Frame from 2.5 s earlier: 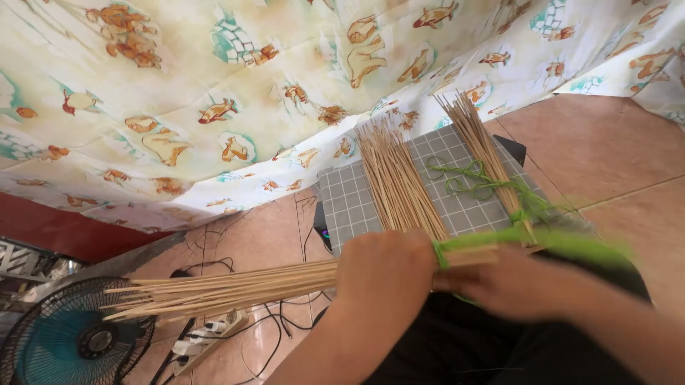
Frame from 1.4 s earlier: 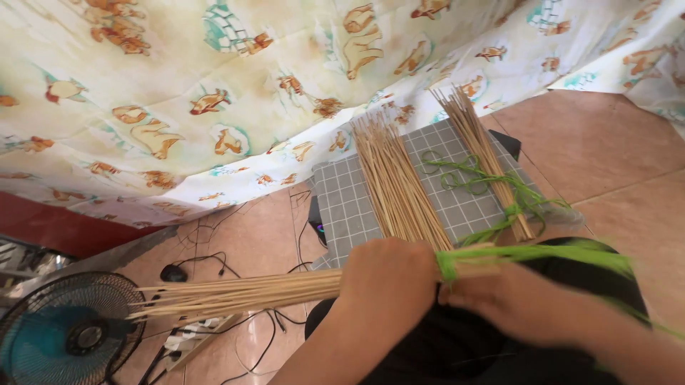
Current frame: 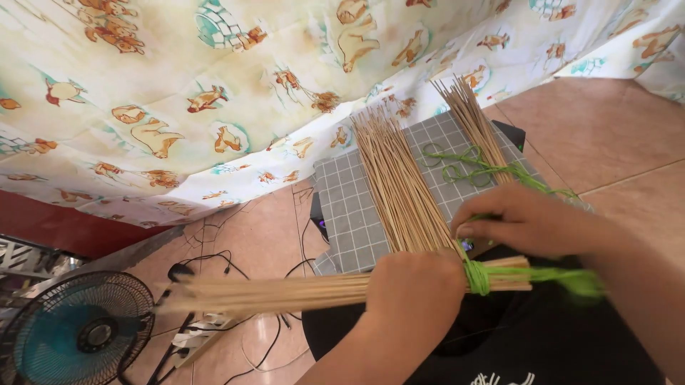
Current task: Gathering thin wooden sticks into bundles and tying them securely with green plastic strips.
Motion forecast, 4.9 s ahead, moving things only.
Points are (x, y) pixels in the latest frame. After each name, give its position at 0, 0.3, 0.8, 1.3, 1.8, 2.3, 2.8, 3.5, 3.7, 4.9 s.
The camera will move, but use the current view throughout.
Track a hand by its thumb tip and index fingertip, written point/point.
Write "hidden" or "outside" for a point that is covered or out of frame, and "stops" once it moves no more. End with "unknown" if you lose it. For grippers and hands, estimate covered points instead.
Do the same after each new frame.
bundle of thin wooden sticks: (337, 290) (303, 291) (339, 308) (427, 304) (439, 306) (439, 305) (435, 298) (425, 324) (425, 327) (424, 296)
green plastic strip: (481, 277) (444, 240) (480, 243) (455, 250) (451, 242) (445, 242) (441, 237) (440, 239) (442, 239) (446, 243)
left hand: (443, 272)/(436, 279) (408, 249)/(403, 253) (466, 247)/(436, 273) (447, 229)/(454, 234) (435, 218)/(445, 225) (417, 223)/(429, 229) (422, 221)/(430, 225) (441, 248)/(443, 235) (442, 253)/(447, 238) (422, 238)/(427, 235)
right hand: (468, 235)/(459, 240) (459, 298)/(458, 287) (461, 258)/(466, 271) (460, 247)/(447, 244) (464, 234)/(468, 247) (457, 249)/(460, 269) (447, 248)/(448, 248) (436, 257)/(429, 239) (437, 251)/(430, 239) (444, 238)/(437, 236)

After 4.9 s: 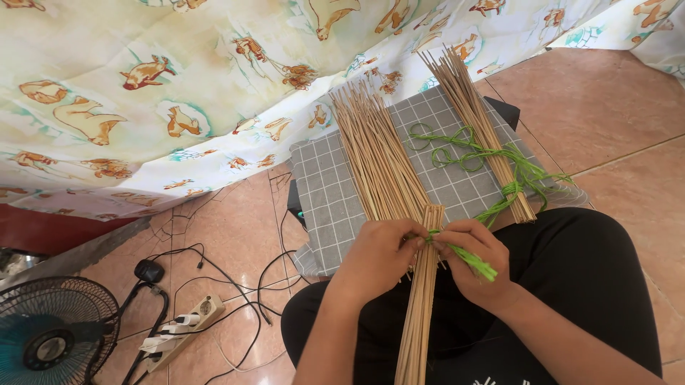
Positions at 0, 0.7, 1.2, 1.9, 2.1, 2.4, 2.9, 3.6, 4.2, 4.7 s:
bundle of thin wooden sticks: (420, 305) (411, 309) (411, 315) (412, 311) (412, 311) (409, 322) (410, 312) (414, 317) (412, 325) (410, 317)
green plastic strip: (444, 244) (422, 251) (431, 252) (424, 249) (425, 250) (426, 249) (428, 251) (436, 243) (440, 238) (427, 227)
left hand: (416, 239)/(422, 235) (398, 253)/(399, 259) (420, 243)/(415, 262) (412, 250)/(405, 263) (405, 253)/(405, 253) (409, 263)/(404, 258) (414, 242)/(410, 255) (429, 250)/(432, 246) (423, 242)/(428, 237) (419, 245)/(422, 240)
right hand: (441, 237)/(433, 235) (439, 282)/(425, 270) (442, 282)/(427, 269) (436, 283)/(427, 277) (437, 281)/(426, 274) (448, 282)/(428, 270) (441, 283)/(428, 272) (440, 234)/(433, 238) (433, 234)/(427, 235) (434, 255)/(441, 198)

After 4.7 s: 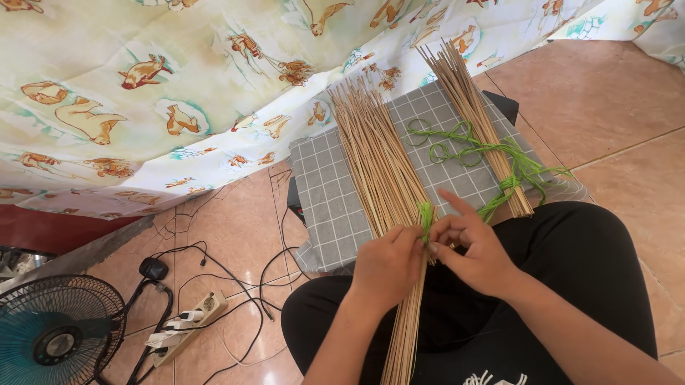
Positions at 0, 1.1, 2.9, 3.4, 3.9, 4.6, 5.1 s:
bundle of thin wooden sticks: (409, 310) (407, 306) (394, 245) (410, 263) (394, 272) (442, 262) (474, 147)
green plastic strip: (426, 221) (417, 227) (422, 244) (439, 259) (420, 238) (517, 246) (556, 236)
left hand: (418, 239)/(420, 234) (414, 238)/(418, 240) (396, 243)/(404, 242) (412, 257)/(419, 261) (401, 232)/(406, 234) (420, 283)/(419, 263) (446, 248)/(436, 200)
right hand: (433, 249)/(440, 192) (432, 238)/(428, 240) unknown

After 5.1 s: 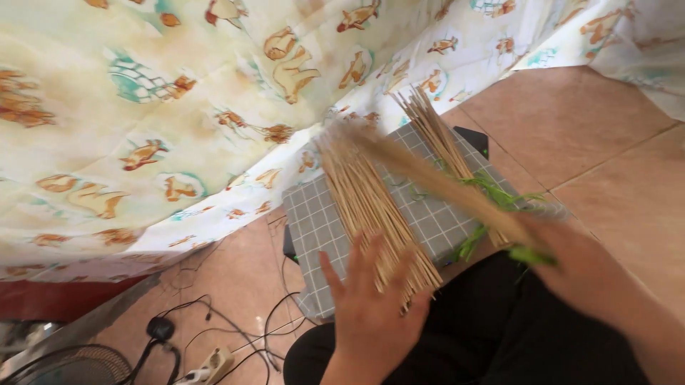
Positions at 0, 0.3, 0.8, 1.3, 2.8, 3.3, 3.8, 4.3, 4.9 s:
bundle of thin wooden sticks: (439, 184) (481, 113) (447, 123) (438, 144) (426, 159) stops
green plastic strip: (528, 256) (541, 186) (490, 159) (476, 176) (479, 205) stops
green plastic strip: hidden hidden hidden hidden (399, 229) (419, 231) stops
tangle of loose green plastic strips: (439, 176) (439, 176) (439, 176) (439, 176) (381, 178) (370, 178) stops
left hand: (430, 289)/(413, 245) (312, 257)/(294, 245) (318, 252)/(306, 240) (332, 253)/(325, 243) (342, 257)/(333, 253) (357, 249)/(332, 249) (374, 244)/(351, 227) stops
right hand: (525, 260)/(519, 218) (532, 197)/(543, 181) (484, 172)/(489, 154) (474, 188)/(480, 184) (414, 165)/(420, 149) (390, 250)/(409, 217) (382, 271)/(396, 229) (382, 275)/(391, 227) (385, 273)/(397, 229)

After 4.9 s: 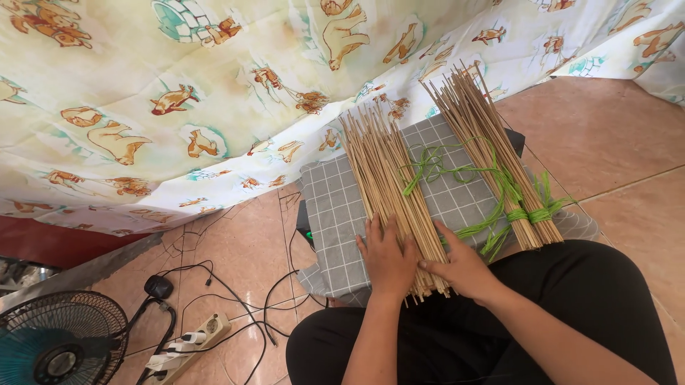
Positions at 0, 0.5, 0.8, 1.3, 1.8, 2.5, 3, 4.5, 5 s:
bundle of thin wooden sticks: (407, 203) (404, 205) (414, 205) (410, 211) (410, 208) (424, 224) (398, 132) (354, 147) (298, 155)
green plastic strip: (477, 227) (477, 227) (477, 227) (477, 227) (477, 227) (477, 227) (477, 227) (424, 198) (439, 185)
left hand: (408, 236)/(393, 216) (405, 239)/(399, 223) (400, 243)/(394, 227) (410, 247)/(397, 229) (406, 242)/(397, 227) (394, 226)/(383, 214) (447, 190)/(444, 199) (420, 203)/(420, 204) (384, 202)/(388, 206)
right hand: (420, 267)/(437, 226) (417, 269)/(432, 228) (431, 254)/(441, 229) (427, 271)/(433, 234) (424, 259)/(425, 236) (472, 317)/(455, 267) (417, 265)/(416, 232) (442, 202)/(443, 198) (516, 172)/(520, 169)

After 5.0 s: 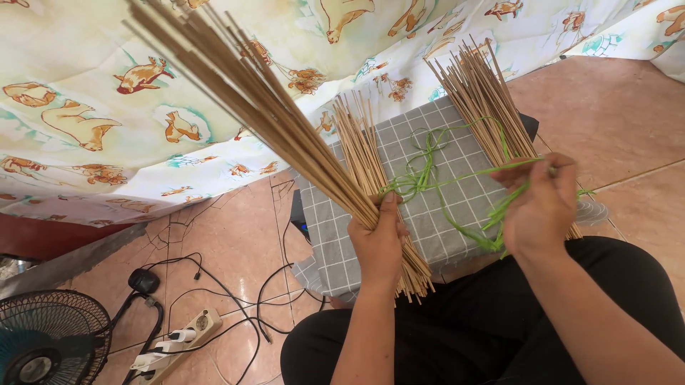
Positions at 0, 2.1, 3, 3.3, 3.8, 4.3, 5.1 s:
bundle of thin wooden sticks: (294, 144) (277, 155) (318, 154) (330, 148) (294, 161) (295, 155) (297, 237)
green plastic strip: (455, 179) (343, 210) (370, 217) (384, 211) (419, 215) (518, 269) (446, 215)
left hand: (390, 197)/(395, 201) (368, 198)/(372, 203) (389, 208)/(397, 217) (399, 206)/(413, 201) (383, 201)/(398, 197) (399, 202)/(415, 215) (413, 253)/(412, 251)
right hand: (538, 163)/(543, 160) (631, 158)/(625, 136) (459, 245)/(456, 189) (450, 228)/(443, 212) (430, 260)/(417, 241) (420, 283)/(413, 281) (427, 265)/(448, 261)

